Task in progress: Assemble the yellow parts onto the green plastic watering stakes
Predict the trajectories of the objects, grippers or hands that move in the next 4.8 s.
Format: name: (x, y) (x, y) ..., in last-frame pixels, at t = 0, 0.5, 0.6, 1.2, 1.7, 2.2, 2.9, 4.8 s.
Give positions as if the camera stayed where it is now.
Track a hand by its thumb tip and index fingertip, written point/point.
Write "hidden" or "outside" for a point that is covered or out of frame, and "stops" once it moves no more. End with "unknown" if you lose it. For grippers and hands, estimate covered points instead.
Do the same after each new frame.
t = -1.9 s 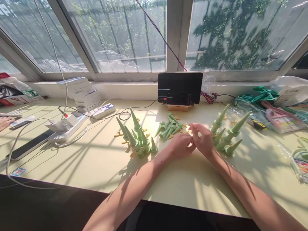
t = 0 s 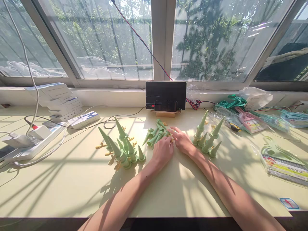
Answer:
green plastic watering stake: hidden (170, 134) (170, 135) (172, 132) (167, 134) (167, 140) (168, 140) (160, 135)
left hand: (171, 142)/(172, 145) (173, 144)/(178, 145) (173, 145)/(178, 145) (176, 139)/(176, 147) (171, 132)/(173, 133) (170, 136)/(166, 148) (172, 137)/(167, 150) (164, 132)/(167, 137)
right hand: (174, 136)/(166, 131) (174, 137)/(171, 135) (175, 138)/(172, 134) (178, 135)/(177, 133) (173, 138)/(174, 138) (169, 127)/(169, 128) (151, 130)/(151, 131) (155, 123)/(154, 123)

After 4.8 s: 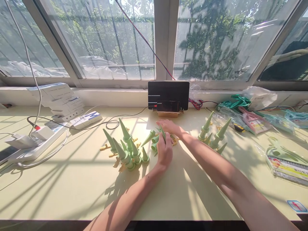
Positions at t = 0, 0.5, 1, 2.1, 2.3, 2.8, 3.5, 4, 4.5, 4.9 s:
green plastic watering stake: (164, 135) (164, 135) (165, 136) (169, 134) (169, 133) (168, 133) (171, 132) (166, 132) (168, 133) (169, 133)
left hand: (168, 132)/(171, 138) (169, 132)/(172, 137) (170, 134)/(171, 137) (175, 135)/(176, 137) (176, 135)/(175, 137) (173, 133)/(172, 138) (179, 139)/(177, 136) (174, 136)/(170, 135) (176, 138)/(173, 137) (177, 138)/(174, 138)
right hand: (157, 123)/(156, 123) (167, 128)/(164, 137) (176, 131)/(172, 132) (179, 139)/(173, 138) (179, 139)/(173, 137) (178, 137)/(174, 135) (181, 136)/(176, 134) (178, 140)/(174, 137) (177, 140)/(173, 138) (177, 140)/(175, 140)

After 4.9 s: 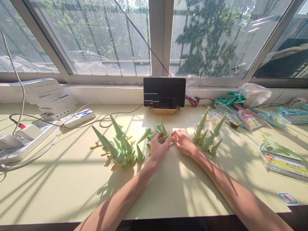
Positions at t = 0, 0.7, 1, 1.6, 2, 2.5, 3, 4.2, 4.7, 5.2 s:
small yellow valve: (177, 137) (173, 136) (174, 132) (173, 131) (173, 132) (172, 132) (173, 133) (172, 134) (170, 135) (169, 134)
left hand: (172, 135)/(169, 136) (173, 136)/(170, 137) (173, 135)/(168, 133) (174, 136)/(170, 133) (175, 137)/(171, 134) (175, 137)/(172, 135) (175, 138)/(170, 133) (171, 138)/(167, 130) stops
right hand: (173, 138)/(171, 137) (173, 135)/(173, 137) (176, 131)/(175, 133) (176, 132)/(176, 130) (175, 133)/(174, 131) (175, 133)/(174, 132) (176, 133)/(175, 132) (175, 134)/(173, 134) (173, 134)/(173, 130) (171, 137)/(169, 136)

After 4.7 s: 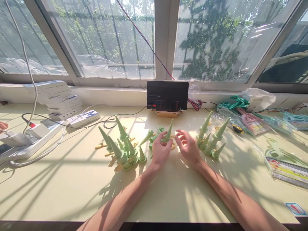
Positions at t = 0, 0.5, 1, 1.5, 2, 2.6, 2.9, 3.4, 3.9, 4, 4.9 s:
right hand: (176, 137)/(175, 132) (173, 139)/(171, 139) (174, 139)/(172, 138) (174, 138)/(173, 139) (174, 138)/(173, 143) (177, 136)/(176, 143) (178, 134)/(176, 137) stops

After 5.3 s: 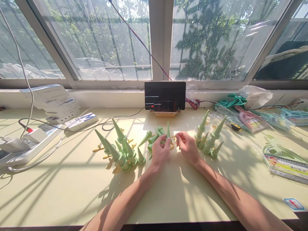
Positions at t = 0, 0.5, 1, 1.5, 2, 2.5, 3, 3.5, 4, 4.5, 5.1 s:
right hand: (177, 135)/(175, 139) (177, 135)/(177, 141) (177, 136)/(179, 144) (174, 136)/(175, 143) (176, 135)/(178, 146) (176, 135)/(178, 145) (173, 137)/(173, 139) (175, 137)/(177, 146) (175, 136)/(178, 146) (175, 135)/(175, 144) (175, 134)/(175, 145)

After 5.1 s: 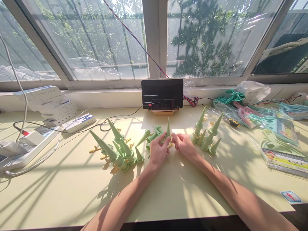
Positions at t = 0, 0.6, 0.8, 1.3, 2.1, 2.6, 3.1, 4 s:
left hand: (171, 137)/(167, 131) (169, 133)/(166, 133) (167, 133)/(167, 135) (168, 134)/(167, 131) (171, 137)/(169, 132) (172, 137)/(173, 134) (169, 134)/(169, 134) (171, 135)/(169, 137)
right hand: (172, 132)/(174, 143) (171, 136)/(171, 136) (171, 136)/(171, 139) (173, 136)/(172, 139) (174, 132)/(176, 143) (174, 132)/(177, 141) (172, 132)/(173, 139) (173, 133)/(175, 144)

